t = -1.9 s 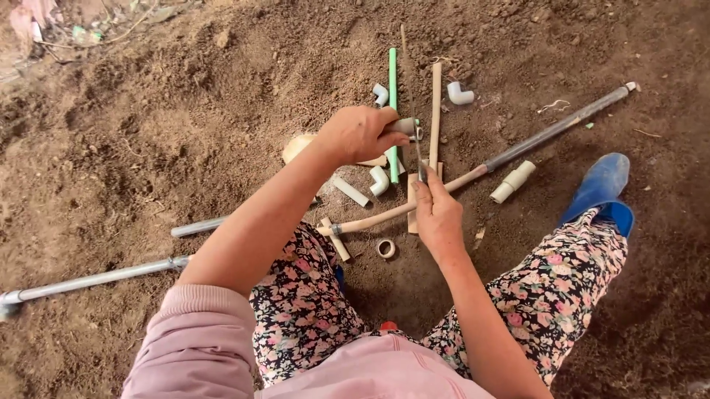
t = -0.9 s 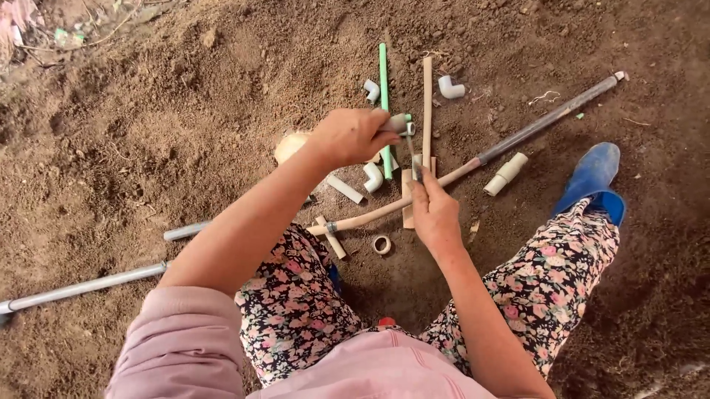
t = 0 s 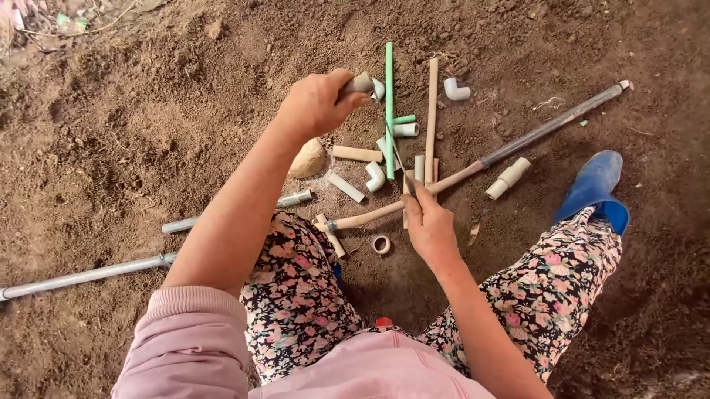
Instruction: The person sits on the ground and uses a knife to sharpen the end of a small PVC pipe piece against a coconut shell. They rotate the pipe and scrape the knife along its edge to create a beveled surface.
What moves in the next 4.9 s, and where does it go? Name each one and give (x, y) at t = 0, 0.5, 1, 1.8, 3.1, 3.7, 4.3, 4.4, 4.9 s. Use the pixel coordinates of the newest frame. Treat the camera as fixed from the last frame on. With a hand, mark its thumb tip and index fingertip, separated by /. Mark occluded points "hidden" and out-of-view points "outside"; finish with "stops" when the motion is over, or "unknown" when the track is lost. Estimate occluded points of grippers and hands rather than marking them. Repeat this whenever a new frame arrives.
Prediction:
gray PVC pipe piece with elbow: (355, 84) (359, 84) (347, 78) (335, 120) (372, 103) (370, 90) (400, 137) (404, 136) (376, 106)
long thin knife: (395, 150) (394, 144) (434, 120) (390, 136) (403, 133) (399, 136) (417, 133) (419, 131) (402, 138)
left hand: (366, 98)/(348, 101) (367, 100)/(349, 101) (359, 89)/(351, 87) (363, 89)/(361, 97) (388, 115)/(380, 100) (378, 113)/(370, 101) (411, 155)/(402, 139) (414, 151)/(403, 141) (383, 130)/(372, 118)
right hand: (405, 200)/(409, 178) (404, 198)/(414, 179) (441, 190)/(441, 172) (415, 201)/(417, 179) (427, 194)/(427, 172) (412, 194)/(412, 174) (419, 183)/(423, 163) (421, 181)/(425, 162) (410, 187)/(411, 166)

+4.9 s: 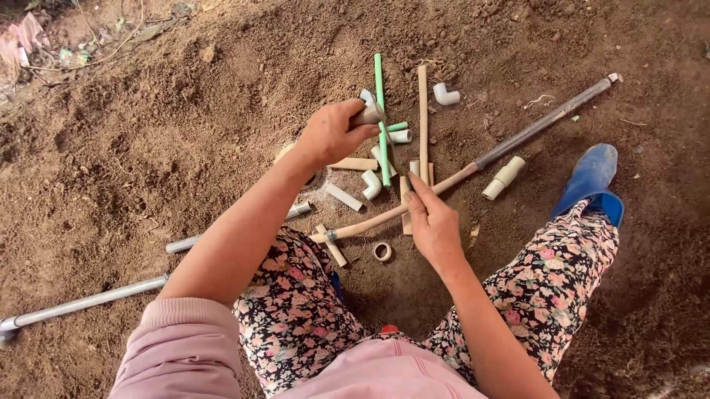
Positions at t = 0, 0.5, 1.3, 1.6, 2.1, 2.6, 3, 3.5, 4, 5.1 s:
gray PVC pipe piece with elbow: (366, 116) (383, 125) (356, 111) (395, 146) (381, 145) (397, 139) (357, 102) (344, 104) (348, 102) (392, 130)
long thin knife: (392, 145) (409, 142) (389, 152) (405, 133) (395, 153) (416, 140) (409, 132) (385, 148) (385, 146) (411, 142)
left hand: (374, 138)/(363, 127) (395, 147)/(377, 146) (367, 133)/(351, 130) (404, 165)/(388, 156) (389, 167)/(375, 162) (405, 154)/(395, 137) (373, 115)/(365, 103) (359, 110)/(355, 99) (362, 117)/(355, 103) (399, 145)/(392, 139)
right hand: (402, 192)/(403, 172) (413, 189)/(412, 170) (401, 199)/(403, 180) (411, 183)/(416, 166) (403, 194)/(405, 177) (414, 186)/(419, 167) (419, 193)/(420, 171) (405, 201)/(403, 181) (405, 201)/(405, 181) (416, 190)/(421, 170)

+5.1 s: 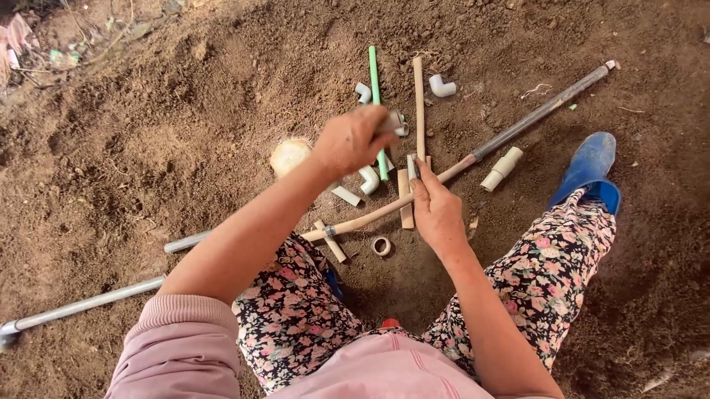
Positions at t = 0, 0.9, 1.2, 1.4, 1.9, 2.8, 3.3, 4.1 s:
gray PVC pipe piece with elbow: (387, 123) (357, 99) (340, 100) (341, 102) (345, 98) (360, 118) (383, 118) (346, 94)
long thin knife: (407, 135) (402, 118) (378, 136) (375, 137) (381, 136) (389, 137) (404, 132) (380, 129)
left hand: (395, 138)/(388, 132) (370, 115)/(358, 101) (362, 121)/(351, 103) (361, 116)/(354, 104) (368, 117)/(357, 94) (378, 122)/(370, 120) (395, 131)/(383, 119) (366, 113)/(349, 105)
right hand: (413, 184)/(418, 163) (419, 192)/(421, 170) (404, 195)/(404, 176) (401, 196)/(401, 179) (403, 192)/(403, 173) (402, 185)/(401, 167) (415, 183)/(415, 163) (407, 189)/(406, 170)

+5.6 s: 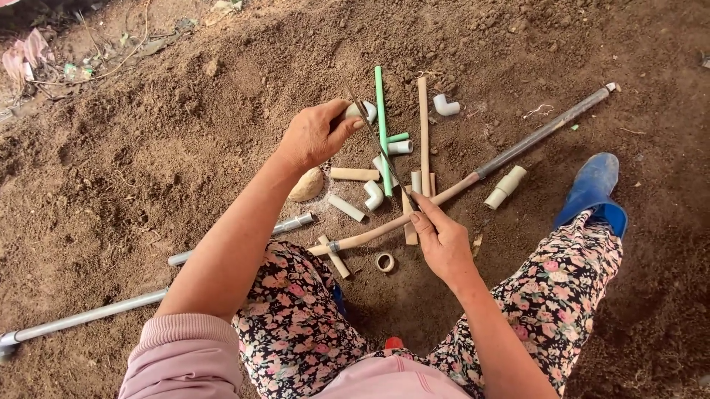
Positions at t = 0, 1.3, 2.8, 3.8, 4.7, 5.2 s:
gray PVC pipe piece with elbow: (349, 113) (368, 124) (382, 153) (353, 123) (387, 147) (386, 148)
long thin knife: (384, 155) (393, 156) (399, 153) (385, 156) (404, 154) (404, 156)
left hand: (358, 123)/(353, 115) (377, 141)/(364, 131) (395, 166)/(390, 158) (367, 129)/(355, 130) (396, 156)/(379, 155) (390, 159)/(375, 162)
right hand: (414, 216)/(410, 196) (411, 212)/(411, 191) (422, 201)/(415, 185) (413, 216)/(410, 196) (417, 207)/(418, 185) (412, 206)/(414, 184)

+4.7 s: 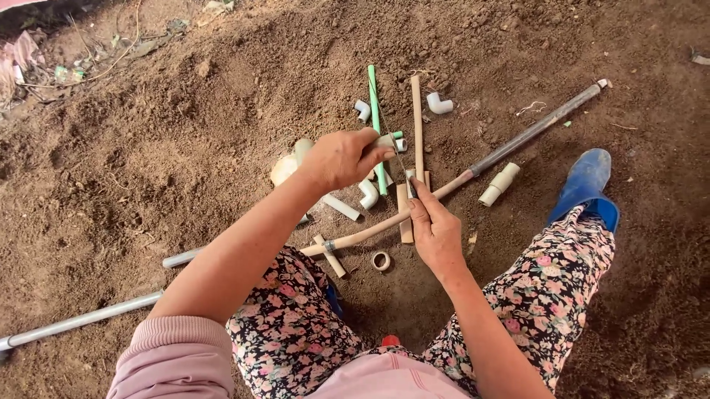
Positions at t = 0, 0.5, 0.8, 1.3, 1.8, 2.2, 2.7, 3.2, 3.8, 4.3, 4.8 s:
gray PVC pipe piece with elbow: (380, 144) (380, 145) (343, 112) (345, 121) (335, 114) (351, 115) (352, 119) (377, 154) (392, 145) (345, 113) (337, 118)
long thin knife: (397, 151) (397, 153) (382, 159) (419, 150) (378, 153) (384, 154) (387, 151) (397, 151) (409, 147) (389, 156) (373, 158)
left hand: (389, 154)/(373, 153) (384, 156)/(369, 159) (361, 125)/(341, 114) (365, 151)/(346, 124) (360, 140)/(334, 113) (363, 134)/(346, 131) (367, 129)/(352, 136) (394, 171)/(380, 150) (394, 162)/(386, 142) (360, 126)/(345, 120) (356, 127)/(345, 121)
right hand: (411, 204)/(412, 182) (406, 203)/(409, 181) (403, 212)/(406, 191) (427, 206)/(422, 190) (408, 215)/(409, 193) (406, 209)/(407, 188) (404, 206)/(406, 186) (401, 201)/(404, 182) (414, 194)/(412, 178) (409, 210)/(407, 188) (399, 215)/(398, 194)

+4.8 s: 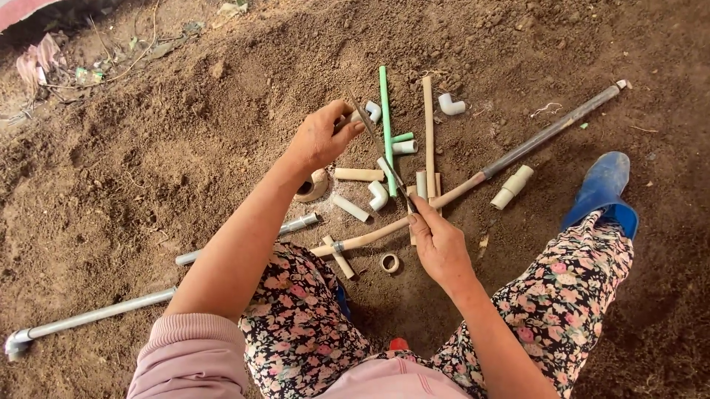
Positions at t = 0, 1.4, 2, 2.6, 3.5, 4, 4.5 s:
gray PVC pipe piece with elbow: (348, 120) (397, 151) (357, 127) (357, 122) (342, 113) (350, 115) (344, 108)
long thin knife: (384, 160) (412, 146) (390, 157) (389, 161) (384, 155) (390, 159) (387, 161)
left hand: (367, 129)/(356, 123) (407, 170)/(398, 148) (368, 147)/(359, 127) (367, 140)/(360, 123) (358, 125)/(347, 109) (361, 136)/(348, 116) (357, 123)/(341, 102)
right hand: (409, 218)/(409, 197) (425, 202)/(428, 181) (411, 212)/(410, 191) stops

